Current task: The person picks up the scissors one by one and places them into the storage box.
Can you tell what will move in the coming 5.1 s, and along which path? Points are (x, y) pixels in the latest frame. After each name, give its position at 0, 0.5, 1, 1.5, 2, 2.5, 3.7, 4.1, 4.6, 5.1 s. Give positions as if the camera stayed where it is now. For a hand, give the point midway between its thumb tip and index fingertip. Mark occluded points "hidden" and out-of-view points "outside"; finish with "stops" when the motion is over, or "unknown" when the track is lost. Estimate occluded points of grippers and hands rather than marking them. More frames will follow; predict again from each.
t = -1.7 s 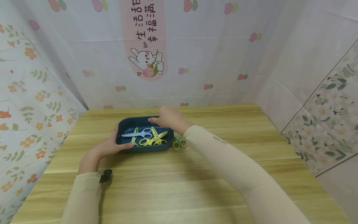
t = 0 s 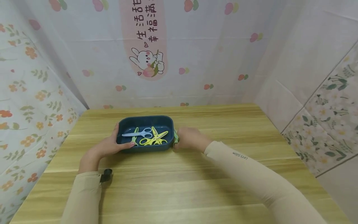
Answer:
light green scissors: (176, 138) (176, 134) (179, 131) (187, 133) (192, 131) (193, 131) hidden hidden hidden hidden
right hand: (180, 148) (176, 149) (174, 147) (188, 150) (193, 150) (193, 149) (182, 134) (166, 131) (146, 136) (139, 140)

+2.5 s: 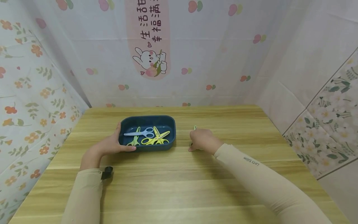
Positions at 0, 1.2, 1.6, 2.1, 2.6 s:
right hand: (195, 149) (184, 134) (168, 130) (148, 135) (142, 138)

